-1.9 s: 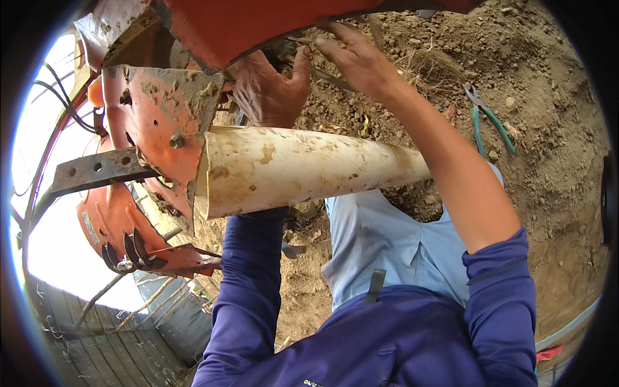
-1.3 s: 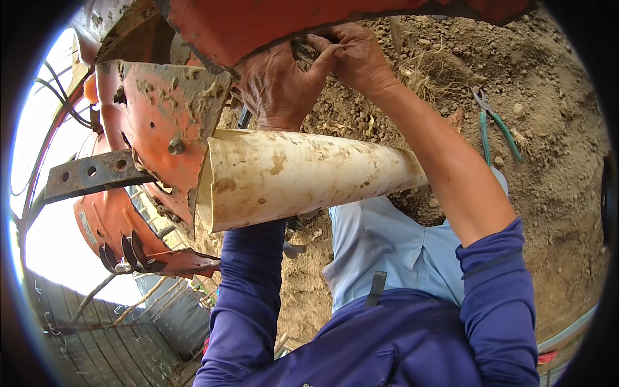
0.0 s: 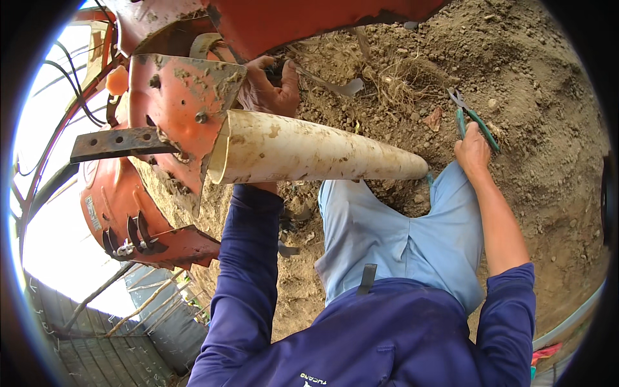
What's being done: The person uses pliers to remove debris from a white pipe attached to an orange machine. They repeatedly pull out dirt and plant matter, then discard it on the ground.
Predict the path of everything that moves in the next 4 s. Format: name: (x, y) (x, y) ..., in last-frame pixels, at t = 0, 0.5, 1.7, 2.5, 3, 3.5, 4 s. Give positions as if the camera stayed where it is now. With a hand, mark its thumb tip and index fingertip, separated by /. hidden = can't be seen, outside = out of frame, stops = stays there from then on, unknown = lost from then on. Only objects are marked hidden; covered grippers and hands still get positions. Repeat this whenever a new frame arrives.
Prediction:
green-handled pliers: (467, 114) (382, 105) (311, 75) (414, 160) (481, 214) (491, 263) (476, 295)
long muddy strand of plant fiber: hidden hidden hidden (317, 71) (398, 129) (414, 185) (412, 198)
left hand: (296, 62)/(271, 61) (275, 146)/(290, 118) (273, 100)/(324, 84) (265, 179)/(296, 167) (322, 200)/(344, 194) (385, 198)/(401, 187) (450, 163)/(463, 196)
right hand: (464, 143)/(468, 132) (423, 147)/(416, 135) (355, 101)/(342, 93) (418, 167)/(421, 166) (490, 227)/(491, 218) (500, 284)/(502, 275) (477, 295)/(477, 288)

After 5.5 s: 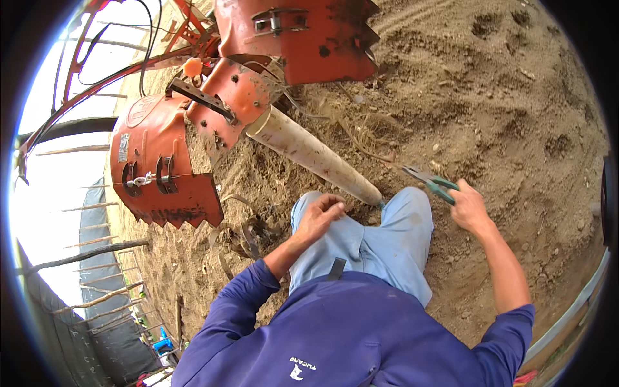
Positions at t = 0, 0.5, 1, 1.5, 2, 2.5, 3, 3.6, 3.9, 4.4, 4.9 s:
green-handled pliers: (433, 183) (400, 165) (321, 101) (322, 103) (325, 106) (327, 108) (331, 106) (330, 103) (333, 107) (336, 108) (328, 99)
left hand: (341, 204)/(343, 202) (303, 196)/(305, 194) (294, 218)/(295, 215) (293, 222)/(294, 219) (294, 246)/(293, 242) (301, 253)/(300, 245) (303, 248)/(301, 242) (305, 234)/(303, 223) (295, 189)/(292, 171) (303, 135)/(299, 112) (306, 127)/(312, 111)
right hand: (458, 202)/(453, 199) (414, 190)/(408, 181) (342, 117)/(341, 117) (346, 115)/(342, 107) (345, 124)/(346, 120) (347, 127)/(348, 125) (352, 122)/(352, 118) (350, 119)/(350, 114) (352, 127)/(355, 119) (357, 124)/(355, 119) (350, 112)/(349, 108)

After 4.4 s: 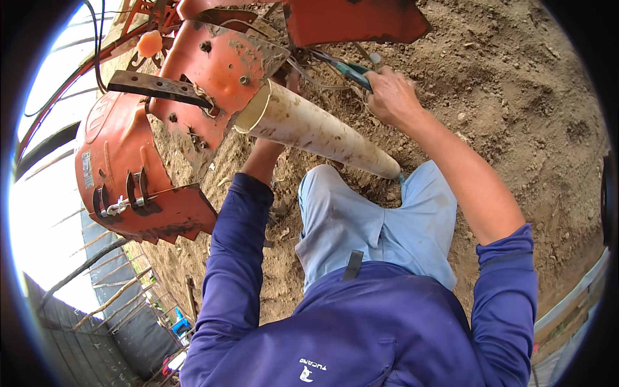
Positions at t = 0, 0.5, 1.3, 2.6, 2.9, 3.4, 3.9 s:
green-handled pliers: (348, 70) (338, 59) (344, 57) (432, 137) (477, 249) (439, 156) (426, 148)
tangle of pale roots and twine: (309, 75) (309, 75) (309, 75) (388, 116) (451, 193) (441, 140) (448, 142)
left hand: (307, 105)/(299, 76) (309, 95)/(317, 75) (328, 89)/(330, 69) (295, 228)/(291, 221) (290, 234)/(283, 226) (196, 155)/(175, 137) (159, 15)/(166, 8)
right hand: (377, 91)/(373, 83) (369, 76)/(366, 70) (373, 69)/(366, 63) (454, 170)/(456, 164) (478, 268)/(482, 258) (457, 186)/(459, 178) (431, 182)/(428, 162)

